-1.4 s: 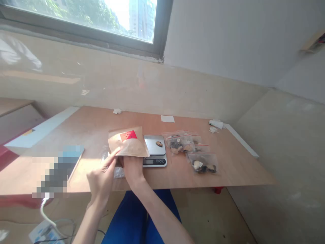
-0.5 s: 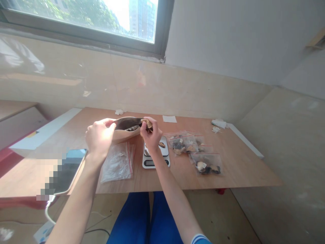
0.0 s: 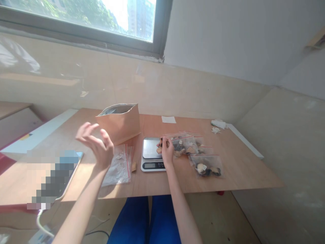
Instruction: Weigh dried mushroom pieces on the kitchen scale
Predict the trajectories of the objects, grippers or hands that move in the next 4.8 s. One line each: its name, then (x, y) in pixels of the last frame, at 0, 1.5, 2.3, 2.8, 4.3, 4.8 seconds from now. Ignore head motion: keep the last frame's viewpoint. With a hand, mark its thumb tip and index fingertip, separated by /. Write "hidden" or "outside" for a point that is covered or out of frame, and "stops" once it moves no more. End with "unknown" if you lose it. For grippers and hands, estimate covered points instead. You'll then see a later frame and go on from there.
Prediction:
handful of dried mushroom pieces: (160, 146) (174, 161) (164, 154) (149, 146) stops
tan dried mushroom slice: (134, 167) (157, 183) hidden hidden hidden hidden
right hand: (164, 136)/(161, 138) (177, 154)/(174, 154) (167, 149)/(164, 148) (154, 142)/(151, 139) (146, 150)/(144, 144) (155, 143)/(155, 139)

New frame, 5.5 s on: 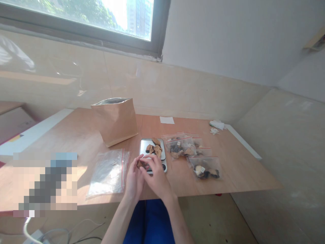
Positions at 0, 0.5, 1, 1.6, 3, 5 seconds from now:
brown kraft paper pouch with red label: (116, 122) (116, 122) (116, 122) (116, 122) (116, 122) (125, 144)
handful of dried mushroom pieces: (141, 164) (135, 185) (120, 183) (149, 153) stops
left hand: (137, 159)/(141, 156) (132, 179)/(136, 172) (119, 177)/(122, 170) (145, 156)/(146, 157) (97, 96)/(94, 92) (114, 161)/(113, 158)
right hand: (145, 165)/(141, 158) (141, 185)/(134, 183) (151, 155)/(147, 152) (159, 195)/(150, 193) (172, 160)/(167, 156) (121, 156)/(117, 156)

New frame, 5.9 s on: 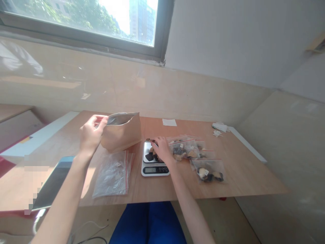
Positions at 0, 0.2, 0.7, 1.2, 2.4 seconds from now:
brown kraft paper pouch with red label: (122, 132) (122, 134) (128, 144) (124, 152) (127, 155)
left hand: (107, 118)/(107, 119) (108, 120)/(108, 123) (112, 146)/(113, 145) (112, 179)/(117, 169) (113, 178)/(117, 167)
right hand: (152, 142)/(150, 142) (154, 144)/(150, 144) (135, 167)/(120, 165) (125, 180)/(113, 179) (112, 167)/(108, 161)

